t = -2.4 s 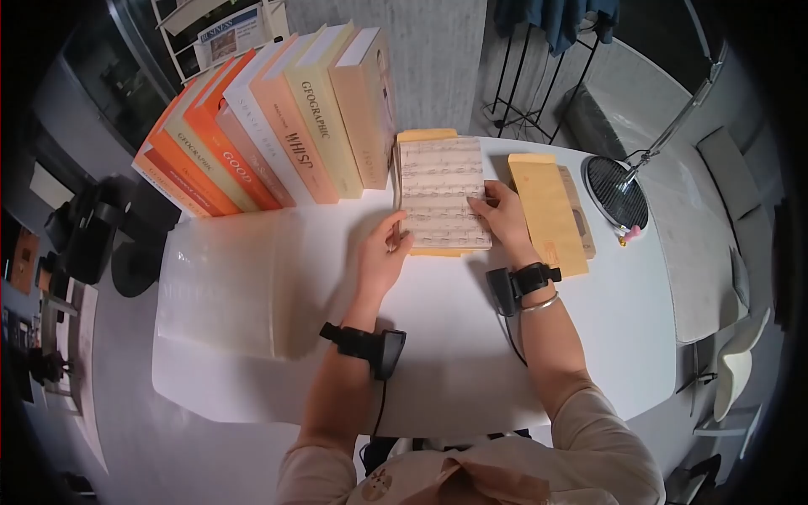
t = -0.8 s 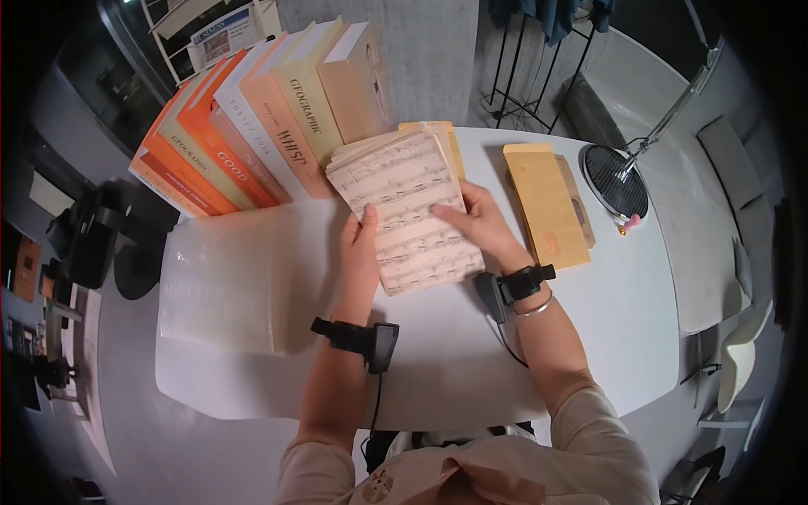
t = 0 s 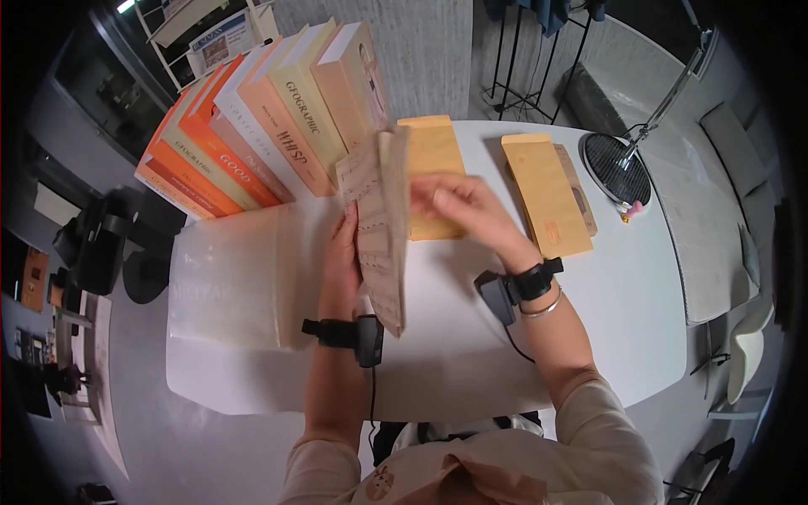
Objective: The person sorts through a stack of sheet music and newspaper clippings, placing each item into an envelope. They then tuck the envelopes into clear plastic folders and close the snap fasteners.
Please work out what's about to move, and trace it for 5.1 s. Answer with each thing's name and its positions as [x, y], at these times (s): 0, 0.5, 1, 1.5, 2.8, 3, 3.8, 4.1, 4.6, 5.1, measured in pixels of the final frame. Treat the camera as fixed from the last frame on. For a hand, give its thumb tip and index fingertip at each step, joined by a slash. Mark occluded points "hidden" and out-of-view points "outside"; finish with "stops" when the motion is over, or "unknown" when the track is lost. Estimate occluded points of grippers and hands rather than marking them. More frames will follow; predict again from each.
stack of sheet music: [379, 227] [352, 279] [487, 284] [509, 287] [506, 289] [511, 291] [495, 300] [496, 299] [490, 298] [501, 315]
stack of manila envelopes: [432, 164] [432, 164] [432, 164] [436, 181] [446, 174] [436, 197] [343, 314] stops
left hand: [349, 208]/[370, 206] [319, 255]/[324, 254] [460, 249]/[460, 247] [437, 187]/[393, 174] [437, 186]/[423, 165] [415, 200]/[411, 176] [432, 288]/[415, 250] [447, 272]/[434, 245] [441, 268]/[429, 245] [440, 267]/[428, 241]
right hand: [427, 203]/[410, 176] [443, 244]/[442, 199] [524, 260]/[512, 242] [533, 267]/[524, 250] [523, 270]/[515, 254] [527, 271]/[519, 252] [521, 280]/[517, 248] [519, 276]/[520, 248] [530, 268]/[535, 255] [535, 261]/[535, 262]

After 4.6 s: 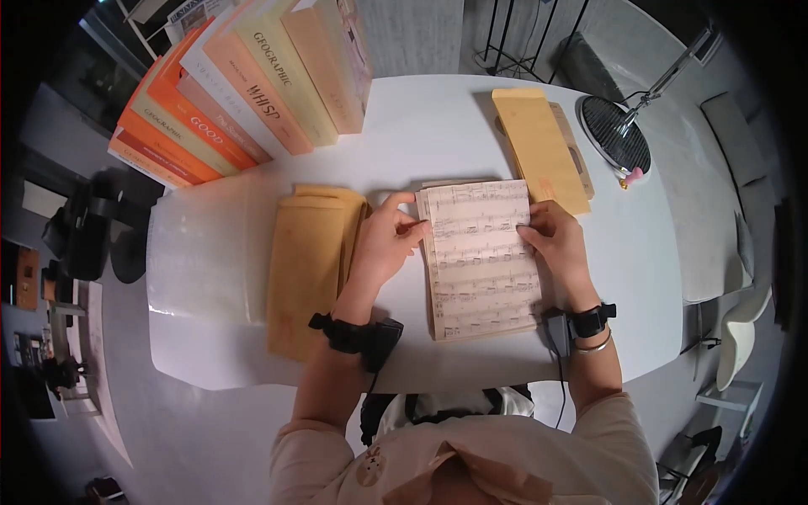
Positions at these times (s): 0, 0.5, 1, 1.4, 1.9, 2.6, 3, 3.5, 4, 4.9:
stack of sheet music: [480, 260] [483, 340] stops
bundle of music sheets: hidden hidden [473, 247] [383, 197] [410, 219] [407, 219] [399, 216] [417, 222] [470, 246] [477, 260]
left hand: [426, 226]/[413, 202] [424, 225]/[411, 197] [436, 220]/[440, 213] [368, 184]/[381, 175] [373, 186]/[385, 184] [362, 189]/[368, 168] [351, 188]/[363, 170] [358, 187]/[367, 167] [431, 206]/[428, 178] [440, 239]/[438, 242]
right hand: [523, 229]/[529, 215] [529, 222]/[529, 223] [531, 216]/[526, 222] [507, 246]/[525, 243] [556, 211]/[549, 222] [508, 247]/[525, 240] [529, 230]/[532, 231] [531, 226]/[530, 228] [521, 230]/[502, 222] [543, 228]/[506, 208]

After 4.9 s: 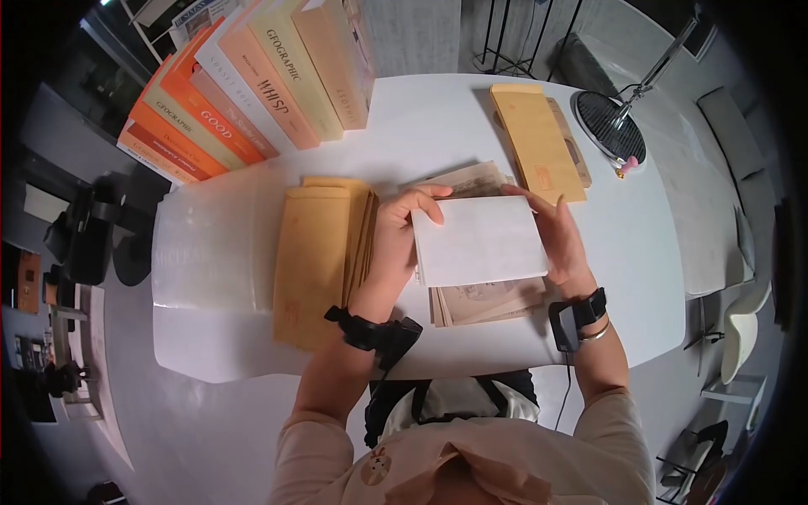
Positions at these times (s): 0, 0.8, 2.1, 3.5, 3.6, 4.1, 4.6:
bundle of music sheets: [480, 240] [501, 211] [477, 214] [478, 240] [475, 251] hidden hidden
manila envelope: [312, 265] [326, 271] [371, 284] [374, 295] [388, 293] [401, 282] [440, 280]
left hand: [443, 220]/[442, 222] [352, 256]/[298, 202] [394, 312]/[380, 235] [421, 310]/[418, 231] [436, 306]/[433, 224] [442, 303]/[465, 220] [458, 257]/[431, 173]
right hand: [541, 206]/[505, 192] [519, 225]/[515, 215] [510, 222]/[503, 203] [501, 232]/[498, 222] [478, 247]/[476, 238] [471, 252]/[458, 245] [490, 220]/[465, 189]

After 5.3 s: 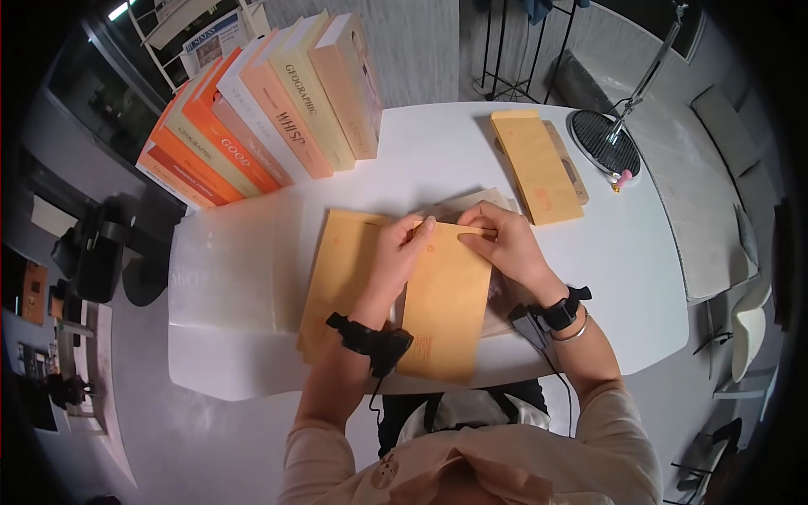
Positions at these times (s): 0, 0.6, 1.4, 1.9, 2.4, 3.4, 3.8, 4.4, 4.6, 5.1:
stack of sheet music: [496, 290] [496, 290] [496, 290] [496, 290] [496, 290] [496, 290] [515, 259] [500, 304] stops
music sheets with a photo: [487, 273] [487, 273] [487, 273] [487, 273] [487, 273] [487, 273] [491, 265] [500, 303] stops
manila envelope: [444, 299] [445, 303] [460, 299] [460, 304] [464, 297] [418, 150] stops
pink-handled wax seal stamp: [622, 181] [622, 181] [618, 182] [461, 238] [616, 201] [634, 220] stops
left hand: [432, 225]/[434, 232] [438, 228]/[433, 238] [443, 265]/[435, 249] [440, 266]/[440, 262] [444, 271]/[444, 259] [394, 128]/[393, 120] [489, 234]/[483, 194] [460, 266]/[438, 205] [372, 283]/[344, 236] [457, 284]/[441, 263]
right hand: [466, 234]/[464, 230] [487, 242]/[491, 256] [616, 180]/[616, 170] [471, 241]/[458, 231] [616, 201]/[612, 184] [645, 217]/[651, 202] [646, 214]/[646, 202] [635, 212]/[632, 204] [611, 218]/[607, 221] [522, 272]/[538, 275]

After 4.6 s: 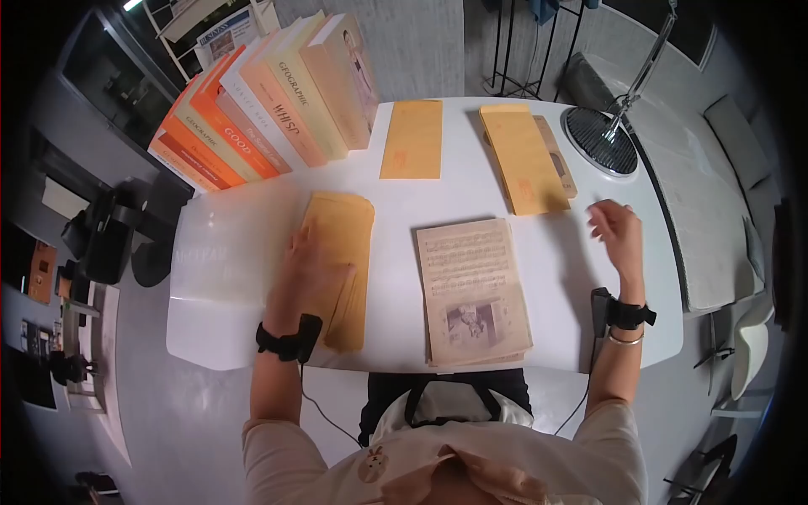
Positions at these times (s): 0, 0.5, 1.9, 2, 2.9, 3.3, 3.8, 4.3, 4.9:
stack of sheet music: [472, 292] [469, 293] [475, 311] stops
music sheets with a photo: [472, 290] [472, 290] [484, 263] [485, 262] [476, 263] [484, 253] [475, 256] [467, 257] [471, 247]
left hand: [349, 262]/[326, 218] [430, 268]/[417, 247] [420, 237]/[415, 245] [420, 230]/[415, 230] [434, 240]/[434, 235] [428, 234]/[437, 231] [440, 249]/[446, 227] [444, 256]/[451, 234] [422, 234]/[424, 209]
right hand: [594, 210]/[591, 213] [498, 261]/[515, 265] [523, 229]/[523, 231] [526, 226]/[523, 228] [522, 225]/[517, 228] [530, 217]/[524, 219] [519, 223]/[521, 212] [499, 239]/[493, 217] [501, 248]/[504, 236]

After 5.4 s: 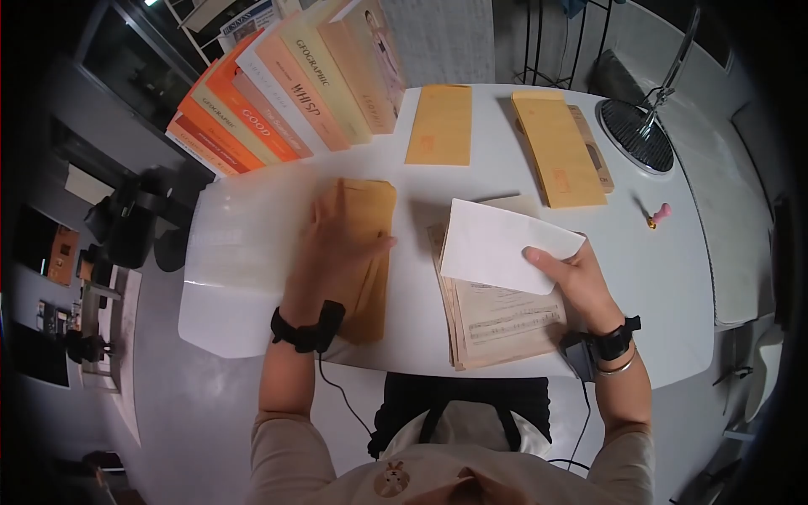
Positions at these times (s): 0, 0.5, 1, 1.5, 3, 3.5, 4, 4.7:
music sheets with a photo: [505, 247] [525, 217] [539, 230] [558, 263] hidden hidden hidden hidden
manila envelope: [350, 252] [387, 233] [432, 246] [447, 257] [496, 304] [492, 312] [487, 302] [494, 301]
left hand: [388, 243]/[344, 178] [402, 267]/[379, 182] [437, 285]/[446, 202] [442, 299]/[465, 223] [509, 237]/[514, 228] [513, 239]/[509, 245] [489, 222]/[485, 232] [478, 262]/[472, 261]
right hand: [528, 253]/[521, 244] [549, 229]/[543, 218] [561, 232]/[558, 220] [577, 256]/[572, 227] [540, 237]/[533, 237] [527, 248]/[528, 254] [539, 247]/[543, 258] [607, 207]/[618, 191]

